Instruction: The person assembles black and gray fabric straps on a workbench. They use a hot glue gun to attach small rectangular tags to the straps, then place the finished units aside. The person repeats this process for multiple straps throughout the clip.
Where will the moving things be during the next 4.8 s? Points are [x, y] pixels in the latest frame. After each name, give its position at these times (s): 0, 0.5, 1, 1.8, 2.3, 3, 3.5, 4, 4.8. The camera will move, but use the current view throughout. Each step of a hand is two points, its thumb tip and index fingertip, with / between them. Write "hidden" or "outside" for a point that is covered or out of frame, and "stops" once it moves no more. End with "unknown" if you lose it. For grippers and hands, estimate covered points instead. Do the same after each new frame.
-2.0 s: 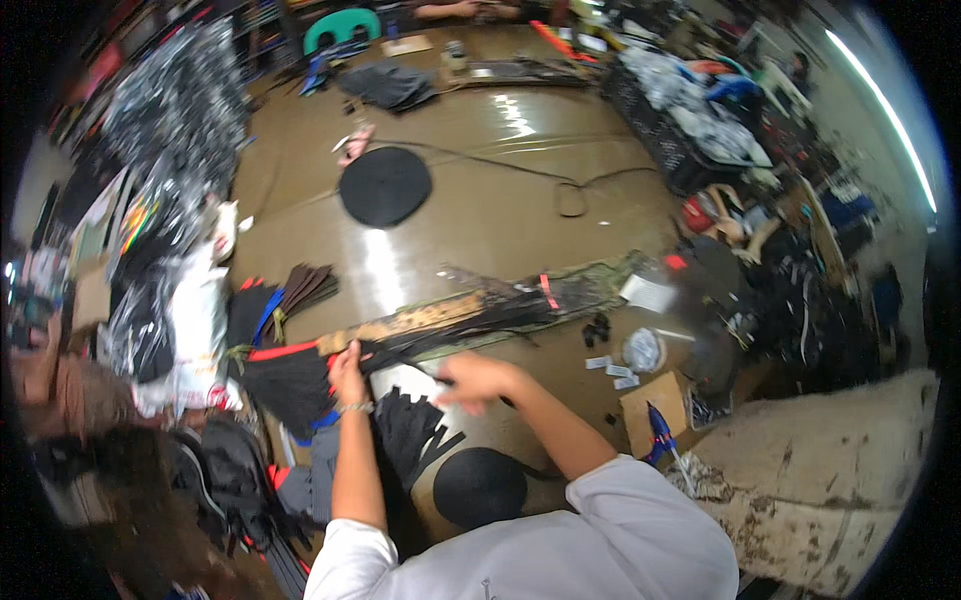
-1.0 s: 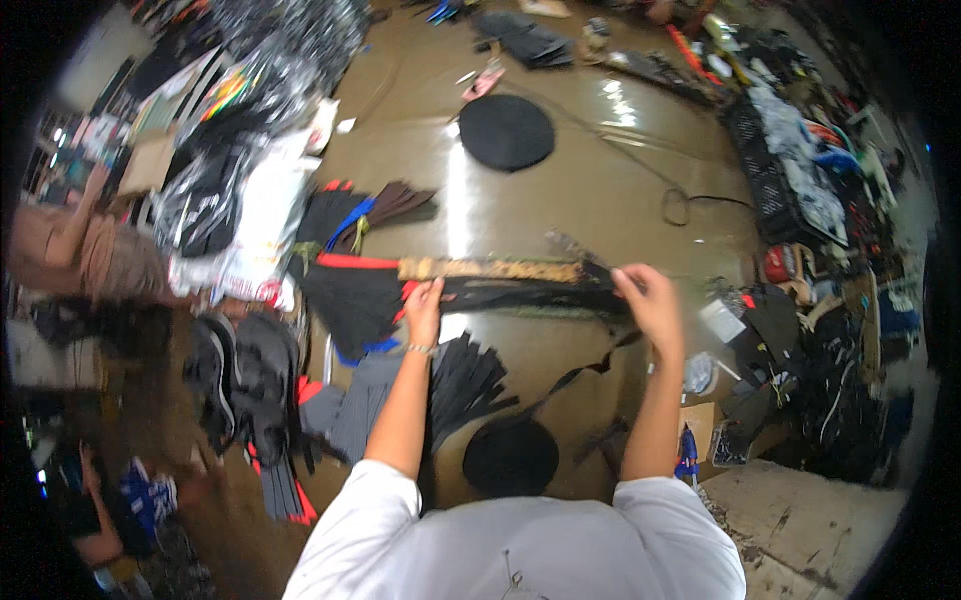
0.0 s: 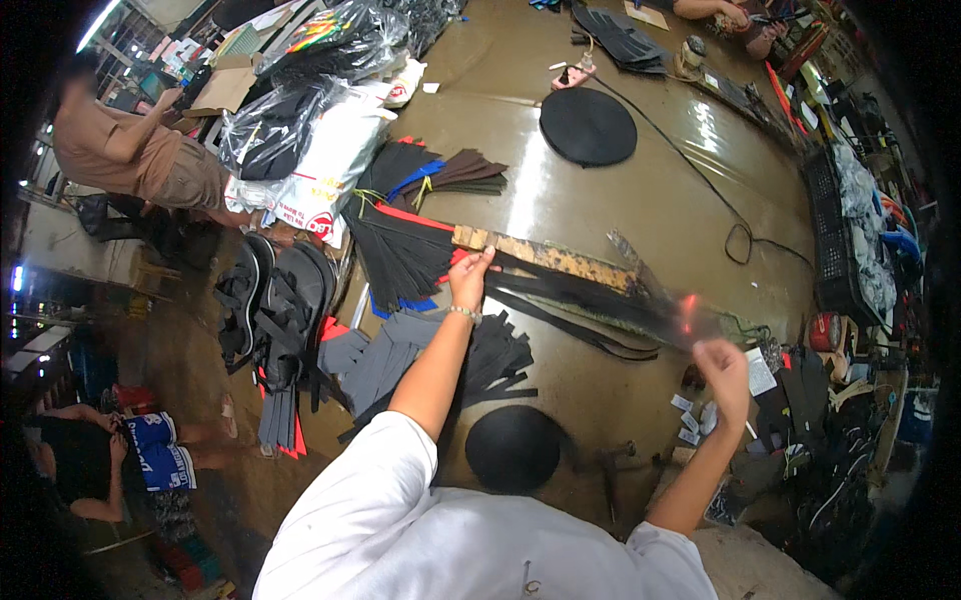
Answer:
small bunch of black straps: [571, 297] [563, 299] [591, 307] [564, 297] [569, 294] [588, 306] [572, 294] [577, 291] [601, 287]
left hand: [489, 249]/[492, 256] [494, 248]/[497, 252] [497, 259]/[494, 259] [479, 246]/[478, 252] [485, 240]/[487, 247] [495, 246]/[495, 256] [490, 240]/[490, 252] [498, 241]/[499, 253] [508, 246]/[513, 253]
right hand: [695, 348]/[697, 355] [694, 323]/[694, 328] [513, 247]/[517, 253] [711, 320]/[707, 328] [693, 311]/[691, 315] [500, 247]/[509, 254] [714, 336]/[713, 342] [697, 314]/[699, 317] [512, 242]/[523, 241]

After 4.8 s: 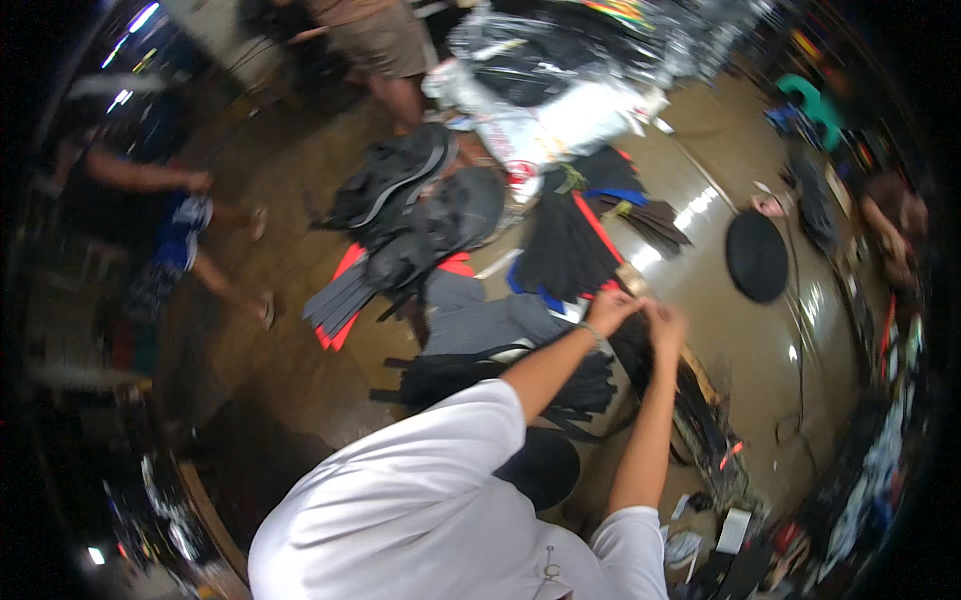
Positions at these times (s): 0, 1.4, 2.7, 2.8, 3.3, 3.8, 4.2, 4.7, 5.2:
small bunch of black straps: [683, 387] [659, 375] [617, 387] hidden hidden hidden hidden hidden hidden
black power cord with plug: [799, 322] [799, 322] [799, 322] [799, 322] [799, 322] [799, 322] [795, 343] [781, 344] [778, 310]
left hand: [640, 302]/[637, 310] [631, 289]/[623, 295] [591, 351]/[587, 324] [488, 367]/[482, 340] [511, 487]/[528, 454] [519, 455]/[518, 463] [536, 423]/[536, 428] [516, 453]/[524, 446] [469, 463]/[491, 470]
right hand: [645, 301]/[651, 306] [730, 465]/[724, 471] [524, 493]/[529, 490] [518, 495]/[523, 493] [555, 462]/[550, 455] [757, 244]/[760, 244] [756, 200]/[760, 203] [718, 277]/[712, 282] [598, 493]/[609, 483]

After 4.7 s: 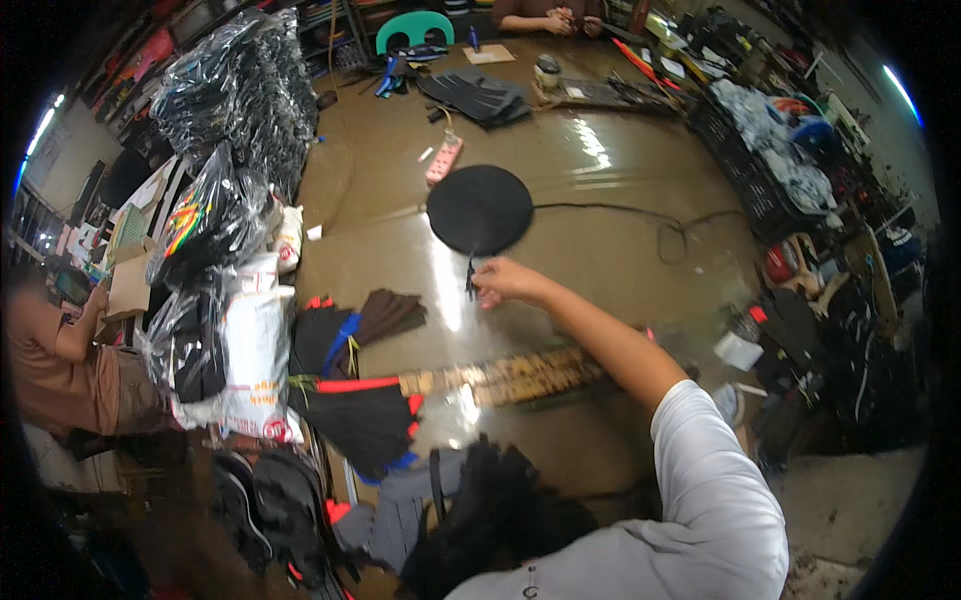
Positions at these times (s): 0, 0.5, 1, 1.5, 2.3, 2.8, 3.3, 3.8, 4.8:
roll of black webbing: [551, 527] [550, 526] [552, 540] [552, 552] [608, 581] [614, 575] [619, 580] [596, 549] [598, 491]
black power cord with plug: [586, 206] [560, 192] stops
left hand: [529, 542]/[530, 528] [518, 578]/[536, 563] [560, 528]/[564, 501] [565, 564]/[545, 550] [614, 585]/[600, 562] [610, 598]/[601, 577] [623, 596]/[616, 580] [619, 558]/[605, 549] [589, 513]/[605, 495]
right hand: [469, 275]/[475, 278] [614, 482]/[610, 468] [591, 517]/[587, 510] [599, 522]/[578, 523] [631, 559]/[641, 547] [652, 543]/[652, 537] [640, 559]/[646, 562] [619, 533]/[627, 531] [696, 396]/[693, 399]

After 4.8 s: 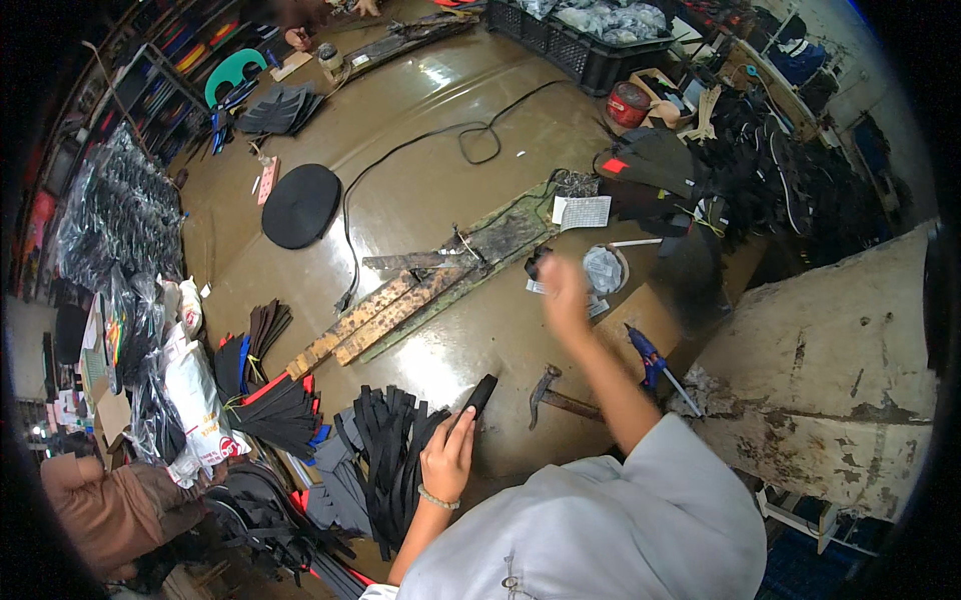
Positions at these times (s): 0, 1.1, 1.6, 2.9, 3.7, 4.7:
roll of black webbing: [475, 403] [482, 425] [483, 426] [471, 437] [458, 421] hidden
left hand: [471, 428]/[471, 406] [486, 447]/[485, 433] [489, 442]/[482, 435] [481, 436]/[476, 428] [444, 419]/[435, 405] outside
right hand: [540, 275]/[544, 279] [560, 183]/[567, 179] [583, 212]/[587, 213] [488, 411]/[481, 403] [512, 417]/[497, 394] [545, 459]/[541, 444]

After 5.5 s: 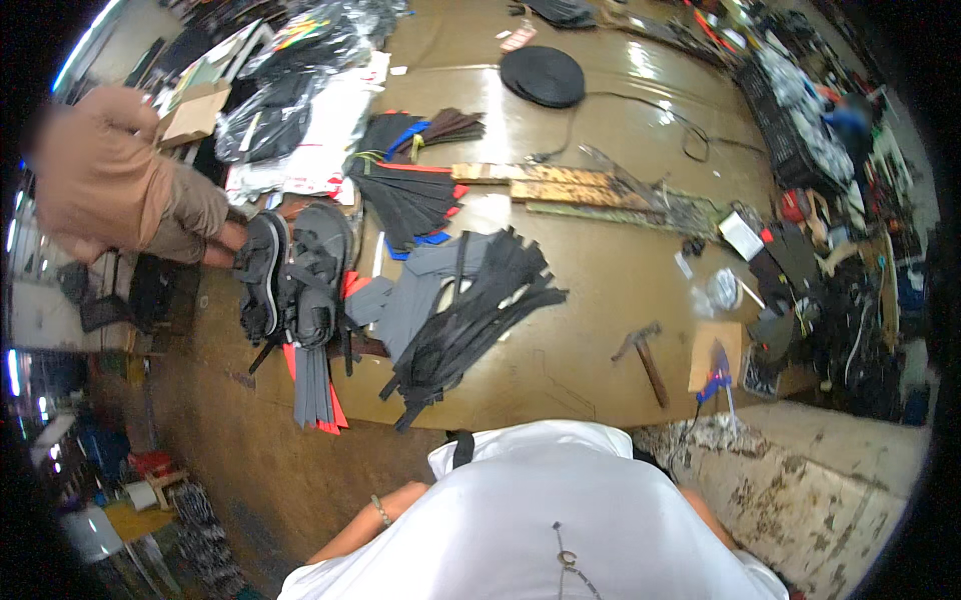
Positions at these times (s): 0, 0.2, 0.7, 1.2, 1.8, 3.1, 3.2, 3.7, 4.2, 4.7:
large bundle of black straps: [473, 319] [473, 319] [473, 319] [473, 319] [473, 319] [471, 304] [488, 322] [494, 348] [507, 324] [575, 80]
left hand: [440, 509]/[441, 498] [436, 508]/[437, 499] [495, 472]/[493, 465] [498, 447]/[497, 440] [522, 419]/[522, 409] [451, 342]/[440, 326] [456, 355]/[451, 339] [450, 394]/[440, 372] [473, 318]/[458, 329] [588, 53]/[584, 58]
right hand: [620, 486]/[620, 473] [625, 504]/[622, 492] [535, 434]/[536, 432] [545, 431]/[546, 425] [566, 435]/[561, 426] [554, 406]/[545, 386] [507, 380]/[484, 360] [502, 355]/[483, 337] [621, 384]/[625, 376] [620, 384]/[621, 380]

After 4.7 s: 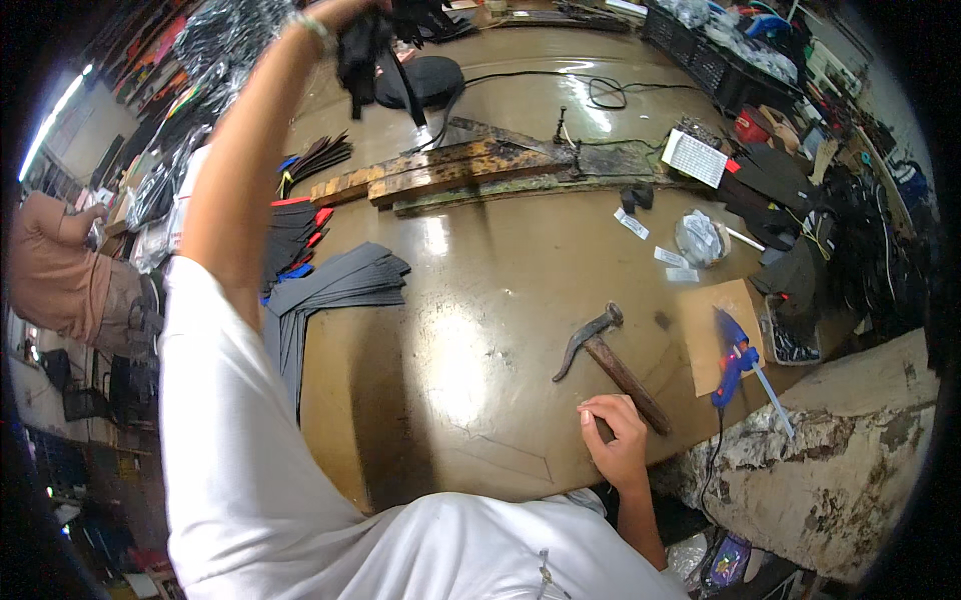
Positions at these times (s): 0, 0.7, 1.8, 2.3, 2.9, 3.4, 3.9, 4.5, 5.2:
large bundle of black straps: [383, 33] [453, 155] stops
small white tags: [670, 258] [668, 257] [431, 438] [444, 455] [238, 302] [366, 228] [367, 348] [419, 512] [407, 515]
single black strap: hidden hidden [395, 191] [395, 191] [395, 191] [395, 191] [398, 307] [424, 395] [415, 390]
left hand: [392, 3]/[397, 14] [404, 225]/[389, 193] [403, 405]/[428, 375] [429, 410]/[457, 402] [244, 282]/[250, 299] [376, 225]/[364, 228] [390, 334]/[394, 346] [438, 500]/[429, 485] [438, 507]/[430, 483]
right hand: [584, 416]/[585, 410] [674, 289]/[669, 268] [427, 443]/[423, 420] [431, 421]/[419, 405] [623, 370]/[639, 345] [634, 357]/[650, 340] [537, 379]/[531, 361] [401, 293]/[411, 281] [733, 355]/[755, 352]

